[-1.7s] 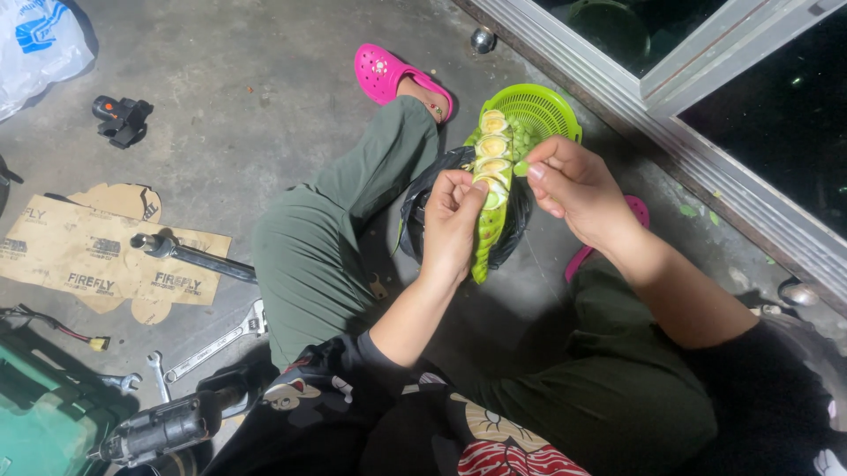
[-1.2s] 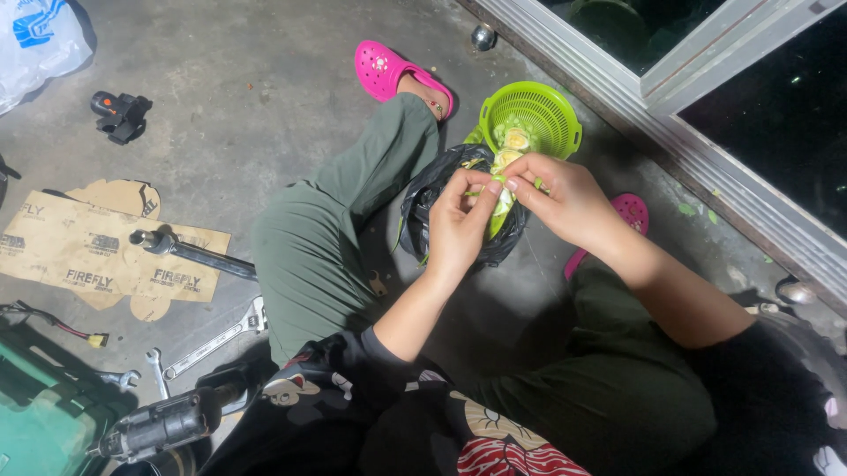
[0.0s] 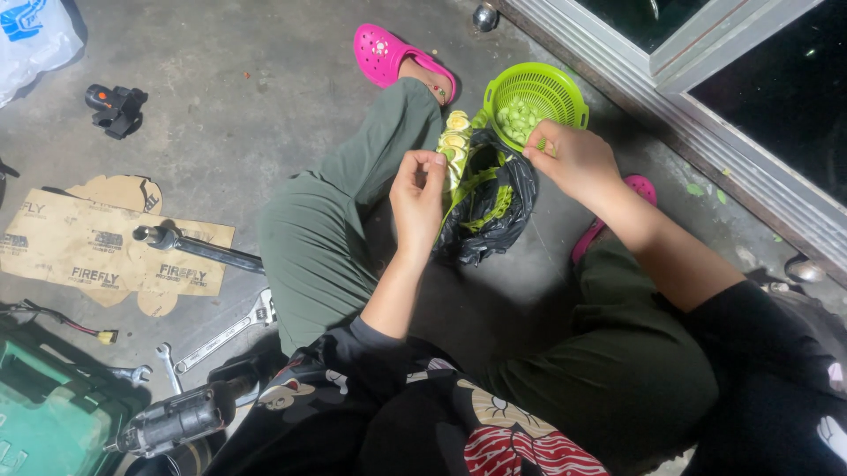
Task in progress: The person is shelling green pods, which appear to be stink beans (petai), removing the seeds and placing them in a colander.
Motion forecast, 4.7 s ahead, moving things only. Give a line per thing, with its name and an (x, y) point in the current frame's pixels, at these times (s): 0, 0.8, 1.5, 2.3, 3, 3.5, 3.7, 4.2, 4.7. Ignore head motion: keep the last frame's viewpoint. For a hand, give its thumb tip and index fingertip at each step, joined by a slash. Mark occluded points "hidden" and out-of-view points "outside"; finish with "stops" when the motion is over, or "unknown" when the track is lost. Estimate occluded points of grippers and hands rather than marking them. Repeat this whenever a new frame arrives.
long green partly shelled petai pod: (453, 161) (478, 174) (492, 182) (491, 160) (484, 181) (496, 172) (498, 170) (511, 173) (525, 196)
left hand: (440, 157)/(441, 164) (474, 172)/(466, 140) (484, 172)/(476, 148) (487, 180)/(461, 142) (465, 159)/(456, 135) (491, 182)/(470, 137) (493, 186)/(478, 144) (506, 182)/(507, 161) (515, 188)/(516, 181)
right hand: (528, 153)/(533, 147) (554, 127)/(550, 133) (507, 173)/(499, 151) (510, 181)/(504, 158) (521, 170)/(533, 172) (506, 186)/(512, 159) (510, 180)/(514, 162) (528, 164)/(523, 171) (545, 183)/(541, 185)

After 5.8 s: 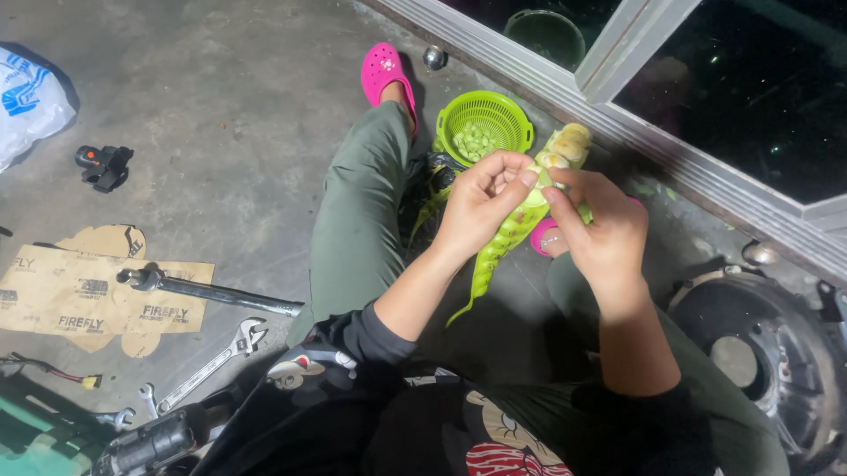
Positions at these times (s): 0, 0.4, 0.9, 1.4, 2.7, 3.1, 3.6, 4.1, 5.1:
long green partly shelled petai pod: (527, 209) (509, 204) (493, 150) (431, 155) (408, 138) (399, 156) (485, 211) (518, 238) (528, 206)
lime green plastic colander: (484, 130) (484, 130) (484, 130) (508, 120) (571, 149) stops
black plastic bag with pod scraps: (442, 209) (442, 209) (442, 209) (442, 209) (449, 213) (493, 247) (517, 246) stops
left hand: (531, 178)/(532, 170) (516, 173)/(519, 170) (490, 165)/(482, 159) (420, 144)/(420, 145) (394, 124)/(395, 125) (385, 125)/(387, 127) (486, 186)/(480, 175) (521, 214)/(522, 211) (525, 213)/(525, 214)
right hand: (548, 191)/(558, 174) (543, 184)/(541, 170) (524, 157)/(517, 156) (568, 123)/(540, 120) (487, 219)/(513, 212) (548, 251)/(558, 238) (542, 216)/(551, 199) (533, 219)/(543, 209) (539, 206)/(545, 200)

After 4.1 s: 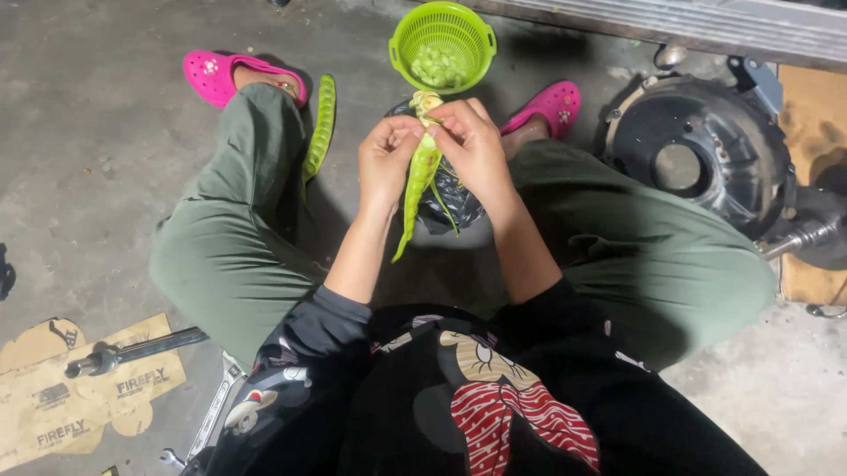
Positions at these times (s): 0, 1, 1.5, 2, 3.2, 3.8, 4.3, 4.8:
long green partly shelled petai pod: (425, 156) (424, 120) (430, 121) (408, 116) (420, 110) (411, 126) (404, 126) (392, 124)
pale green petai seed: hidden hidden hidden hidden hidden (447, 86) (458, 69) (469, 60)
left hand: (419, 130)/(419, 127) (425, 129)/(427, 130) (427, 140)/(431, 130) (413, 116)/(417, 109) (450, 106)/(423, 100) (403, 115)/(410, 95) (399, 120)/(410, 111) (387, 122)/(398, 111)
right hand: (429, 130)/(433, 115) (433, 115)/(436, 106) (439, 112)/(450, 101) (427, 116)/(417, 102) (414, 116)/(419, 103) (451, 85)/(446, 77) (466, 70)/(459, 65) (472, 61)/(472, 59)

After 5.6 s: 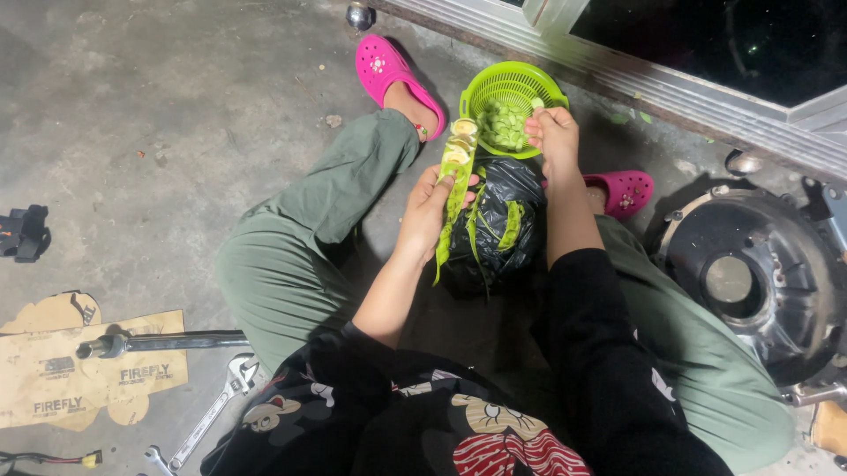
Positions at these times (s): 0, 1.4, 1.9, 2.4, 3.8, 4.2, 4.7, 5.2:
long green partly shelled petai pod: (457, 178) (489, 192) (493, 196) stops
left hand: (450, 176)/(462, 170) (481, 181)/(490, 188) (485, 183)/(485, 194) (490, 188)/(487, 195) (494, 190)/(494, 199) (500, 191)/(500, 195) (496, 192)/(499, 198) (498, 198)/(494, 199)
right hand: (539, 106)/(538, 115) (495, 193)/(496, 174) (497, 201)/(505, 181) (499, 197)/(507, 182) (516, 196)/(513, 188) (509, 202)/(511, 187) (506, 206)/(511, 192) (503, 208)/(509, 192)

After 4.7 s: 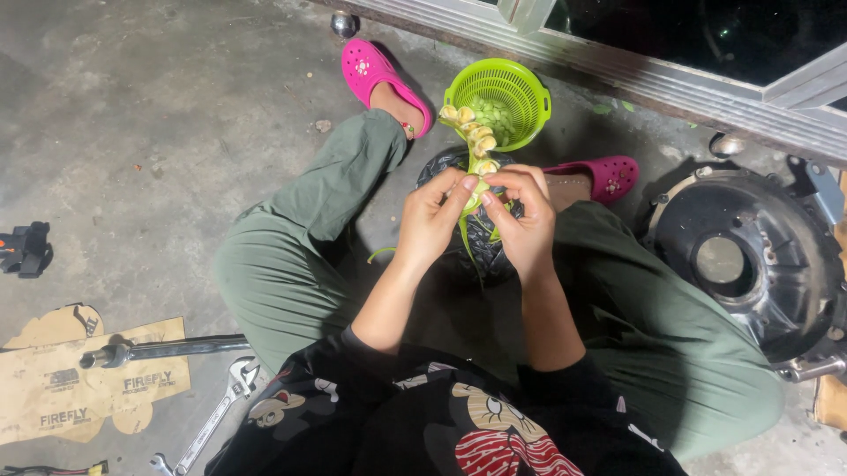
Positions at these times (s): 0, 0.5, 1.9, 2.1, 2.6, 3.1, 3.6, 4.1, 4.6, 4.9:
long green partly shelled petai pod: (478, 185) (477, 185) (464, 169) (467, 172) (475, 190) (479, 189) (483, 193) (482, 198) stops
left hand: (472, 180)/(476, 187) (475, 186)/(471, 188) (467, 171)/(467, 174) (464, 171)/(470, 172) (470, 189)/(481, 170) (474, 188)/(457, 146) (474, 193)/(463, 152) (473, 190)/(468, 183) (479, 195)/(480, 187) (477, 198)/(477, 194)
right hand: (484, 195)/(488, 180) (481, 197)/(486, 181) (520, 179)/(512, 176) (521, 174)/(514, 182) (491, 185)/(486, 171) (495, 187)/(490, 168) (495, 198)/(493, 174) (496, 194)/(499, 185) stops

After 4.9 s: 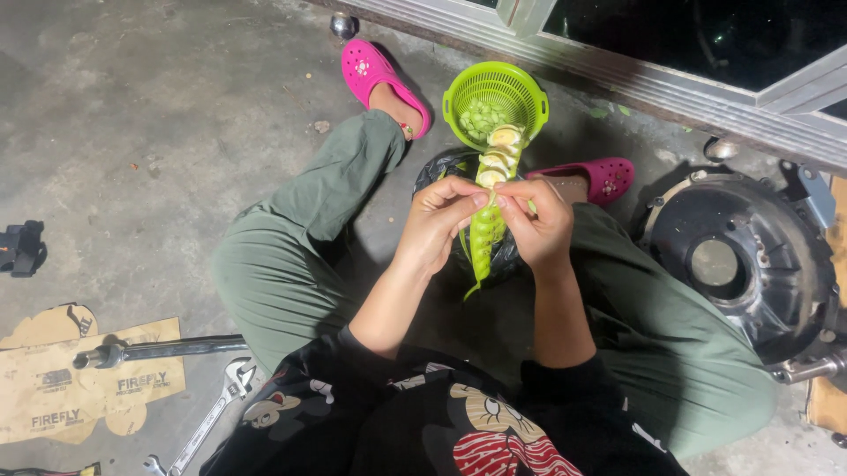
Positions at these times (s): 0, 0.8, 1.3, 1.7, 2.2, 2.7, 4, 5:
left hand: (479, 199)/(479, 195) (479, 196)/(483, 192) (477, 195)/(481, 193) (477, 193)/(481, 185) (486, 195)/(490, 188) (486, 196)/(488, 187) (464, 179)/(490, 170) (487, 195)/(494, 178)

